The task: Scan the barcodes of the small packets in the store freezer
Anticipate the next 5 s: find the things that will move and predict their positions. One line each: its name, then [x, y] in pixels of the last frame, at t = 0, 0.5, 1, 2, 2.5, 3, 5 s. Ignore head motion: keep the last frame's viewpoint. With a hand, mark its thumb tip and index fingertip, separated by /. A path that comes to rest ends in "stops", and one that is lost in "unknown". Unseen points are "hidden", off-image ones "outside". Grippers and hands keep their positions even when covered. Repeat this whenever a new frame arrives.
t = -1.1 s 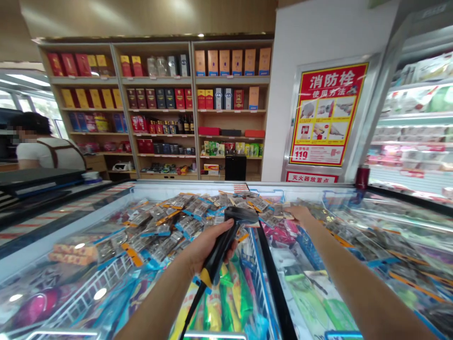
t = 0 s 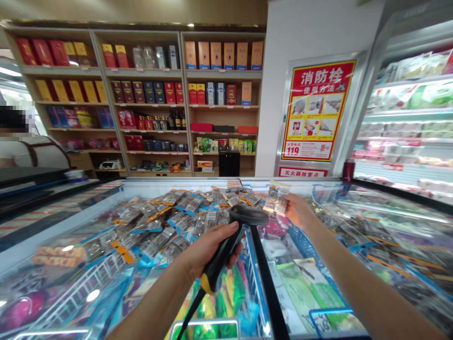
black and yellow barcode scanner: [228, 246] [228, 248] [227, 247] [229, 248] [227, 245] [231, 253] [230, 229]
small clear packet with orange edges: [277, 201] [277, 199] [278, 200] [275, 201] [275, 217] [288, 207] hidden
left hand: [239, 224]/[240, 240] [239, 224]/[243, 240] [237, 222]/[242, 239] [237, 221]/[247, 238] [235, 221]/[241, 236] [239, 225]/[249, 245] [240, 209]/[244, 226]
right hand: [282, 197]/[284, 194] [282, 197]/[284, 195] [282, 197]/[286, 195] [280, 198]/[283, 196] [280, 222]/[279, 220] [296, 201]/[292, 204] unknown

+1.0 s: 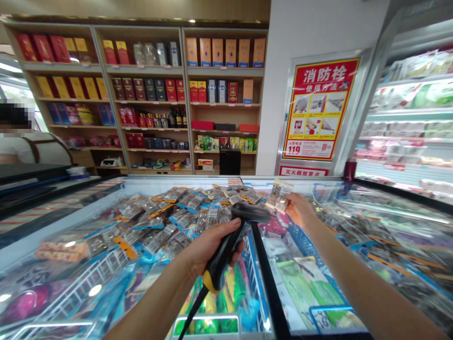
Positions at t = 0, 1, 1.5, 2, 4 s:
black and yellow barcode scanner: [229, 244] [231, 245] [229, 242] [233, 249] [231, 226]
small clear packet with orange edges: [279, 198] [276, 199] [276, 215] [289, 206] hidden
left hand: [239, 220]/[244, 236] [238, 218]/[249, 235] [237, 219]/[243, 233] [241, 222]/[250, 242] [242, 207]/[246, 224]
right hand: [284, 195]/[287, 194] [281, 196]/[285, 194] [281, 220]/[280, 218] [297, 200]/[293, 203] unknown

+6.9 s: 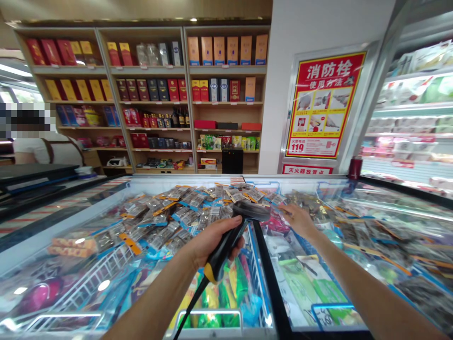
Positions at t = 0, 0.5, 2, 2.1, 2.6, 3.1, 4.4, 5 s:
black and yellow barcode scanner: [229, 238] [229, 242] [231, 245] [230, 245] [239, 222] [246, 219] [245, 242] [239, 238]
small clear packet with blue edges: [279, 205] [291, 203] [296, 202] [296, 203] [294, 202] hidden [302, 198] [296, 199]
left hand: [241, 217]/[242, 234] [242, 219]/[244, 239] [244, 220]/[248, 238] [244, 220]/[247, 237] [245, 206]/[249, 222] [257, 204]/[261, 219] [266, 222]/[260, 236] [260, 217]/[255, 231]
right hand: [283, 212]/[278, 206] [296, 199]/[297, 200] [299, 195]/[299, 196] stops

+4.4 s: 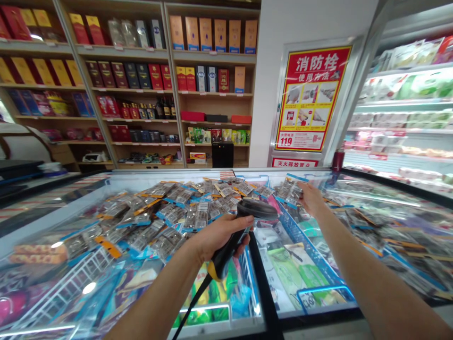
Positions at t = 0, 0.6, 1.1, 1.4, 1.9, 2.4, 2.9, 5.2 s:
black and yellow barcode scanner: [234, 238] [228, 234] [225, 231] [227, 236] [228, 235] [229, 237] [228, 235] [209, 232]
small clear packet with blue edges: [290, 191] [284, 193] [280, 192] [291, 190] [291, 193] [292, 192] [292, 192] hidden
left hand: [255, 217]/[248, 231] [248, 212]/[243, 227] [244, 209]/[239, 225] [248, 212]/[243, 229] [249, 212]/[245, 229] [250, 213]/[245, 229] [248, 211]/[244, 227] [223, 209]/[222, 229]
right hand: [297, 184]/[296, 184] [286, 190]/[285, 189] [286, 187]/[285, 189] [296, 185]/[295, 186] stops

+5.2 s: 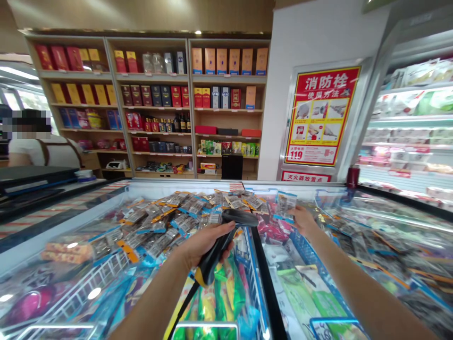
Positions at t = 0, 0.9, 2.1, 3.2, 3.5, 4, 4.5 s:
black and yellow barcode scanner: [221, 244] [229, 249] [233, 246] [231, 248] [224, 242] [231, 254] [250, 240]
small clear packet with blue edges: hidden [282, 202] [285, 203] [283, 202] [274, 211] [280, 207] hidden
left hand: [234, 222]/[232, 241] [244, 226]/[242, 243] [245, 232]/[242, 246] [242, 224]/[247, 243] [233, 218]/[238, 237] [241, 223]/[245, 246] [250, 213]/[259, 232]

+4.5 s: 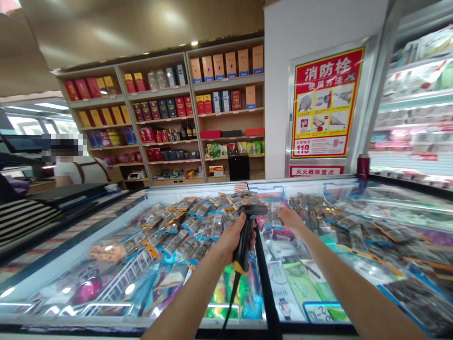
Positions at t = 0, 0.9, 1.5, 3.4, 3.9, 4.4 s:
black and yellow barcode scanner: [245, 236] [302, 217] [279, 245] [251, 222] [204, 214] [221, 219]
left hand: [244, 213]/[254, 228] [273, 225]/[270, 219] [229, 202]/[226, 198] [252, 209]/[258, 217] [201, 206]/[210, 212] [221, 203]/[228, 214]

